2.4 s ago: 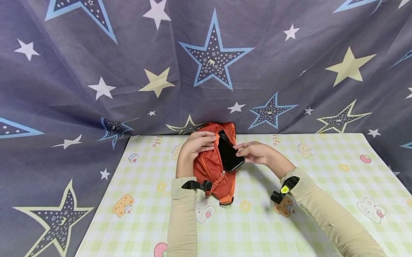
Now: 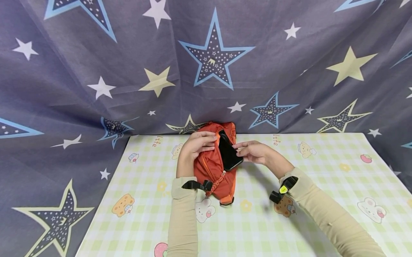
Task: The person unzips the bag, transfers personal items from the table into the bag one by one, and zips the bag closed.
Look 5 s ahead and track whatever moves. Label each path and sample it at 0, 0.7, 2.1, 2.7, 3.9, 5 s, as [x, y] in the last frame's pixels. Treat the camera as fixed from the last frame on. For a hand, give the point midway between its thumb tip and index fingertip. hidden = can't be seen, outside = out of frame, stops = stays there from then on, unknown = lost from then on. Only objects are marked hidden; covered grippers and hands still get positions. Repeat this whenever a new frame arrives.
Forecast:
left hand: [212, 137] [212, 136] [214, 136] [214, 136] [214, 135] [209, 125]
right hand: [229, 151] [229, 150] [224, 143] [217, 149] [211, 152] [232, 170]

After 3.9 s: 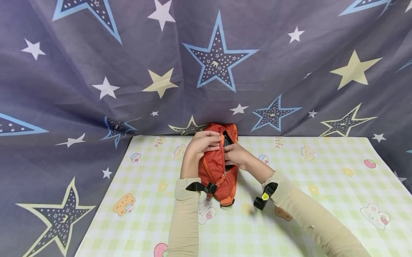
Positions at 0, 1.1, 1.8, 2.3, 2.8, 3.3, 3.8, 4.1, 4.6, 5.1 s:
orange-red waist bag: [218, 164] [216, 163] [216, 163] [216, 162] [216, 161] [221, 156] [240, 150] [238, 152] [238, 153] [240, 150]
left hand: [216, 137] [211, 126] [208, 129] [203, 128] [205, 131] [197, 129] [205, 149] [201, 150] [202, 135] [202, 134]
right hand: [213, 154] [234, 172] [224, 195] [218, 193] [217, 193] [238, 180] [266, 142] [266, 142] [267, 148] [270, 143]

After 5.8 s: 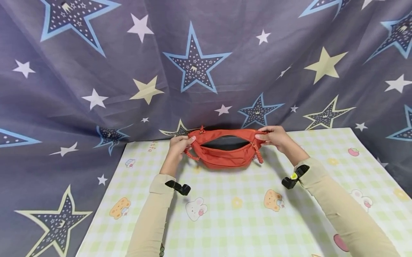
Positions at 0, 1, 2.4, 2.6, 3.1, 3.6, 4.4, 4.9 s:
left hand: [189, 137] [237, 135] [242, 141] [241, 142] [239, 143] [221, 138] [208, 141] [199, 142]

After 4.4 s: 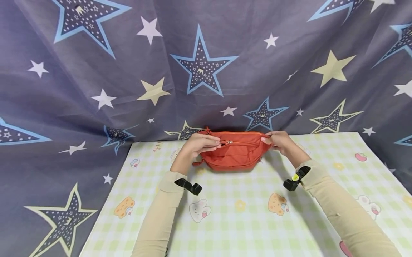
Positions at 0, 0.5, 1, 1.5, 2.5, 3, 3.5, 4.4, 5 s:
left hand: [214, 141] [204, 142] [195, 143] [191, 144] [193, 145] [195, 142] [196, 146] [194, 141] [194, 133]

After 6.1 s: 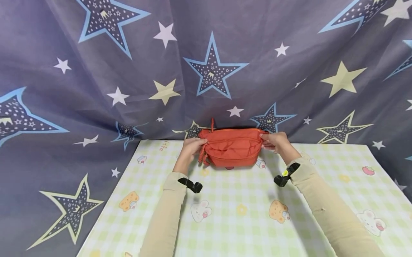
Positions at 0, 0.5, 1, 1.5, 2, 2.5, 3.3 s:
left hand: [201, 141] [200, 140] [201, 139] [201, 138] [202, 138] [203, 132] unknown

